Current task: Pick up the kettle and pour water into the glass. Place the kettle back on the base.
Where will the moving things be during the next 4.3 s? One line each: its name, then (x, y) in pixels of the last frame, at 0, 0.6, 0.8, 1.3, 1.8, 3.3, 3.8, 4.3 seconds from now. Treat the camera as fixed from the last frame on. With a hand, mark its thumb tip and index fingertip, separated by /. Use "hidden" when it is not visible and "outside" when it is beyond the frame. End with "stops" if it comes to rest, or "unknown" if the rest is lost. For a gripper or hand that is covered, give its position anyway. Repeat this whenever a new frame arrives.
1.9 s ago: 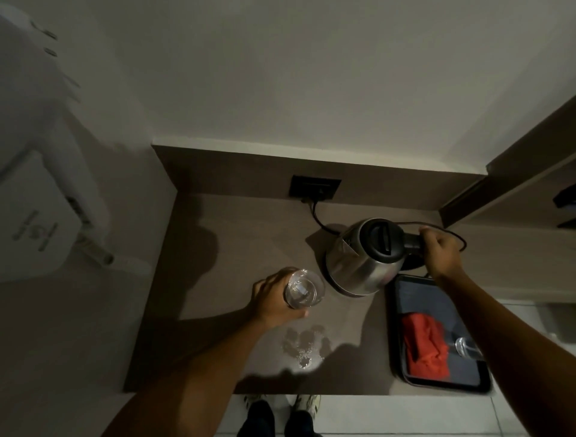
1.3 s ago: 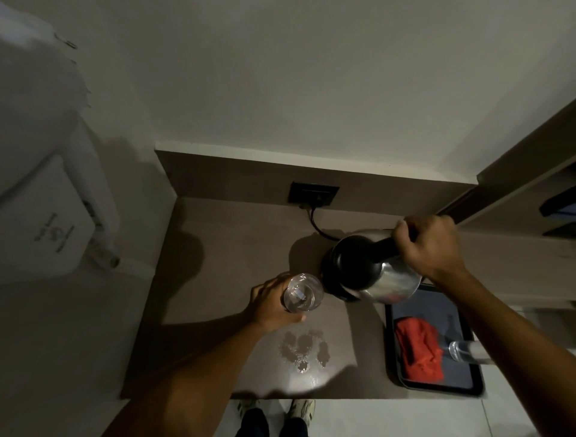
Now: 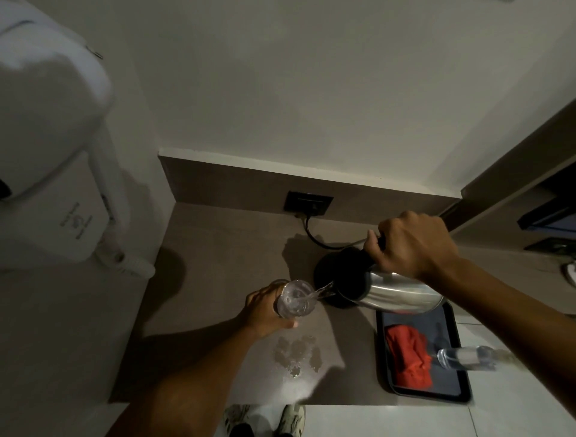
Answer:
steel electric kettle: (389, 282) (389, 283) (389, 285) (382, 287) (370, 273) (362, 269) stops
red cloth: (409, 357) (409, 357) (409, 357) (409, 357) (409, 357) (409, 357) (407, 350) (400, 346)
right hand: (368, 227)/(394, 246) (366, 226)/(394, 245) (365, 227)/(394, 246) (359, 234)/(387, 253) (395, 230)/(396, 253) (422, 251)/(414, 251) (404, 341)/(421, 327) (394, 347)/(410, 332)

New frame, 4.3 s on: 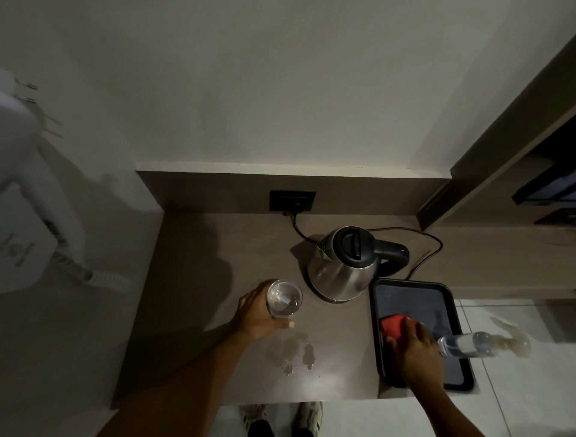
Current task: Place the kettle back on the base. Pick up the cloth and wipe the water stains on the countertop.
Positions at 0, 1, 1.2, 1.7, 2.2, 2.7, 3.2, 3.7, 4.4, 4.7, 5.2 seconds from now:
clear drinking glass: (284, 299) (200, 295) (199, 288) stops
red cloth: (398, 337) (395, 333) (376, 329) (302, 340) (306, 324) (327, 345) (274, 286) (277, 308) (264, 288) (286, 338) (331, 338)
left hand: (296, 326)/(280, 282) (216, 316)/(204, 291) (217, 307)/(200, 285) (221, 335)/(189, 314) (228, 346)/(223, 317) (227, 346)/(223, 319) (227, 345)/(222, 316) (226, 342)/(224, 317) (221, 341)/(221, 318) stops
right hand: (389, 339)/(405, 322) (392, 346)/(402, 329) (375, 335)/(386, 318) (287, 343)/(307, 328) (301, 330)/(316, 313) (312, 348)/(330, 336) (264, 290)/(278, 270) (282, 322)/(277, 293) (256, 303)/(259, 280) (287, 349)/(278, 327) (332, 352)/(340, 330)

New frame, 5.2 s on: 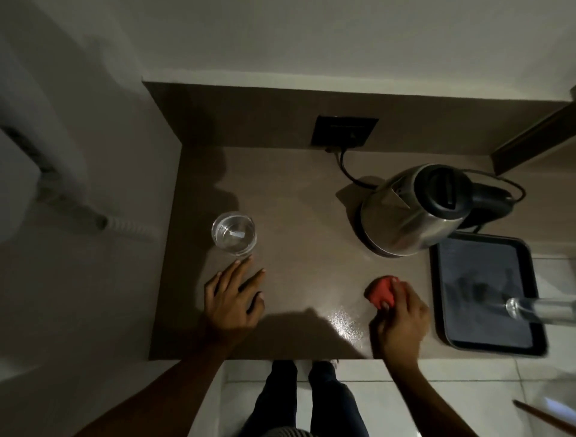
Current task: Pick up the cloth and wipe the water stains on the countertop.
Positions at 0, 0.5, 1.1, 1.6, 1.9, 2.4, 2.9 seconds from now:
red cloth: (385, 296) (358, 324) (310, 244) (378, 296) (283, 371) (472, 298) (466, 299)
left hand: (259, 294)/(260, 271) (258, 296)/(260, 273) (258, 294)/(261, 272) (259, 294)/(260, 271) (259, 293)/(261, 272) (255, 277)/(228, 263) (260, 248)/(221, 227)
right hand: (387, 310)/(396, 287) (360, 329)/(347, 318) (302, 249)/(312, 226) (374, 308)/(387, 286) (282, 391)/(265, 366) (477, 301)/(479, 289) (470, 305)/(473, 283)

